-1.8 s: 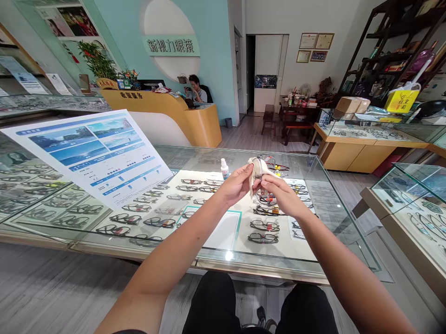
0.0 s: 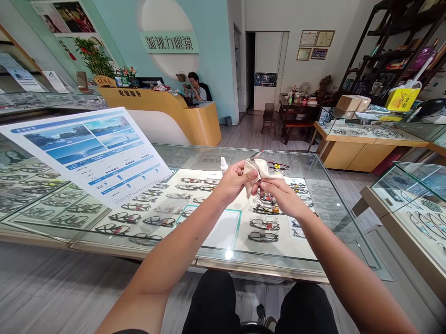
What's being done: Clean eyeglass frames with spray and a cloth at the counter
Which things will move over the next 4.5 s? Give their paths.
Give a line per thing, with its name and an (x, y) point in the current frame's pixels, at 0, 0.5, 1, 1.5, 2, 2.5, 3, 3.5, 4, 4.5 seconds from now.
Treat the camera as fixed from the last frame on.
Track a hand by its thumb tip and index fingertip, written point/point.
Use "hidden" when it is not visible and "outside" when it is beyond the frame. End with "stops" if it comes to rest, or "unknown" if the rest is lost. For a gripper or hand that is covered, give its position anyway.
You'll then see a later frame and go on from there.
clear-framed eyeglasses: (258, 169) (258, 169) (257, 173) (259, 171) (258, 174) (275, 163) (269, 166) (265, 161) (264, 161) (268, 167)
beige cleaning cloth: (255, 173) (255, 172) (255, 175) (255, 174) (254, 175) (256, 175) (262, 191) (261, 179) (259, 182) (261, 186)
left hand: (259, 171)/(258, 173) (263, 177)/(260, 174) (253, 161)/(257, 176) (262, 177)/(262, 169) (253, 161)/(253, 176) (253, 160)/(257, 175) (267, 177)/(264, 195) (266, 176)/(265, 177) (260, 169)/(258, 177) (266, 174)/(265, 181)
right hand: (259, 182)/(251, 196) (260, 181)/(253, 195) (257, 184)/(250, 198) (264, 178)/(256, 190) (258, 183)/(251, 194) (278, 166)/(266, 169) (271, 169)/(258, 172) (277, 178)/(279, 167) (271, 183)/(279, 174) (273, 178)/(282, 172)

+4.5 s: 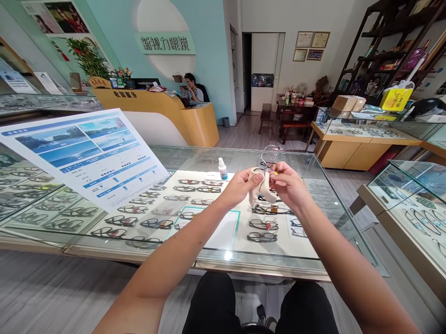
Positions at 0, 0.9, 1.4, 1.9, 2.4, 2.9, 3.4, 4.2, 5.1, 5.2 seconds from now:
beige cleaning cloth: (259, 186) (259, 188) (258, 188) (257, 187) (255, 187) (254, 185) (251, 186) stops
right hand: (271, 177)/(280, 172) (271, 179)/(274, 184) (270, 179)/(270, 186) (271, 179)/(269, 186) (268, 179)/(266, 188) (268, 180)/(265, 190) (265, 181)/(261, 191) stops

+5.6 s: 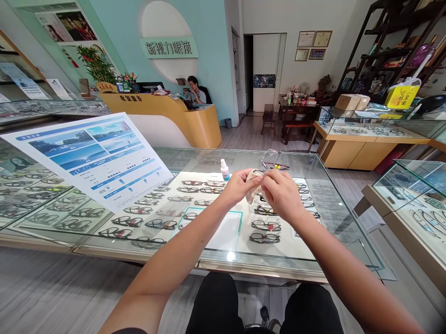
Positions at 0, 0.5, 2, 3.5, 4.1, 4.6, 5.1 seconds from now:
clear-framed eyeglasses: (265, 168) (262, 162) (268, 168) (295, 161) (283, 158) (266, 167) (266, 169)
beige cleaning cloth: (253, 187) (257, 182) (263, 188) (268, 186) (228, 204) hidden hidden
left hand: (266, 180)/(259, 184) (261, 170)/(259, 174) (264, 174)/(266, 182) (269, 176)/(273, 187) (246, 190)/(242, 191) (267, 182)/(266, 184) (266, 182)/(266, 184)
right hand: (265, 181)/(263, 190) (273, 182)/(273, 177) (268, 170)/(269, 172) (288, 161)/(290, 165) (287, 160)/(286, 163) (273, 170)/(274, 175) (273, 171)/(272, 177)

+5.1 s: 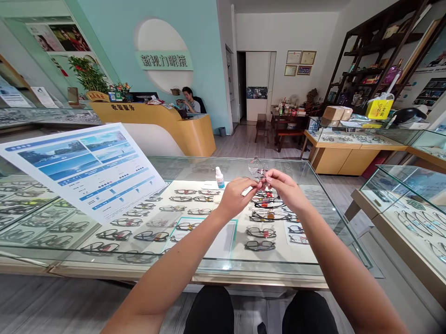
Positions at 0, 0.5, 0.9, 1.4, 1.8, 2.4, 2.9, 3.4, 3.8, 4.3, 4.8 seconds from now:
clear-framed eyeglasses: (259, 175) (257, 177) (254, 173) (252, 168) (271, 118) (278, 117) stops
left hand: (260, 187)/(260, 190) (260, 189)/(253, 165) (255, 180)/(238, 164) (251, 176)/(232, 163) (264, 131)/(242, 112) (267, 127)/(242, 106) (270, 126)/(245, 111) (269, 126)/(247, 113) (268, 126)/(247, 114) (266, 129)/(249, 117) (263, 128)/(249, 117)
right hand: (266, 177)/(265, 183) (266, 184)/(269, 189) (274, 173)/(273, 165) (266, 178)/(277, 158) (283, 132)/(296, 112) (291, 130)/(306, 107) (291, 130)/(305, 109) (290, 132)/(303, 113) (290, 132)/(305, 112) (293, 131)/(306, 111) (295, 130)/(307, 110)

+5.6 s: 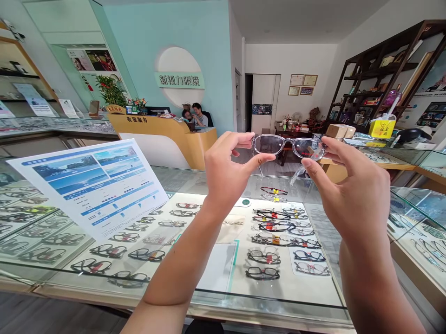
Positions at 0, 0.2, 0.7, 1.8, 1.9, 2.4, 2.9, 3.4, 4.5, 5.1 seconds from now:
left hand: (279, 154)/(257, 139) (281, 154)/(257, 140) (277, 154)/(255, 136) (274, 154)/(251, 137) (275, 156)/(251, 133) (267, 158)/(247, 125) (266, 159)/(248, 125) (277, 159)/(255, 130) (272, 157)/(252, 128) (275, 157)/(254, 132)
right hand: (307, 160)/(317, 139) (306, 160)/(316, 141) (306, 159)/(317, 137) (306, 156)/(313, 134) (317, 150)/(322, 127) (328, 143)/(318, 135) (320, 145)/(317, 138) (320, 140)/(310, 135) (323, 144)/(307, 139) (319, 145)/(307, 138)

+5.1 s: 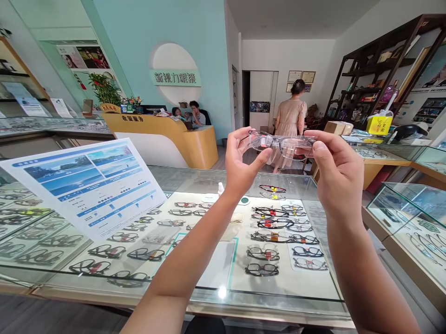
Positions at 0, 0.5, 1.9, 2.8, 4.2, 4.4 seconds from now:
clear-framed eyeglasses: (280, 144) (278, 152) (276, 150) (275, 192) (270, 197) (270, 197)
left hand: (272, 155)/(251, 129) (279, 160)/(266, 134) (288, 159)/(282, 167) (269, 194)/(268, 196) (287, 172)/(283, 171) (285, 170)/(282, 170)
right hand: (315, 141)/(304, 135) (296, 155)/(291, 152) (282, 160)/(278, 161) (288, 182)/(289, 166) (285, 174)/(292, 166) (286, 172)/(293, 165)

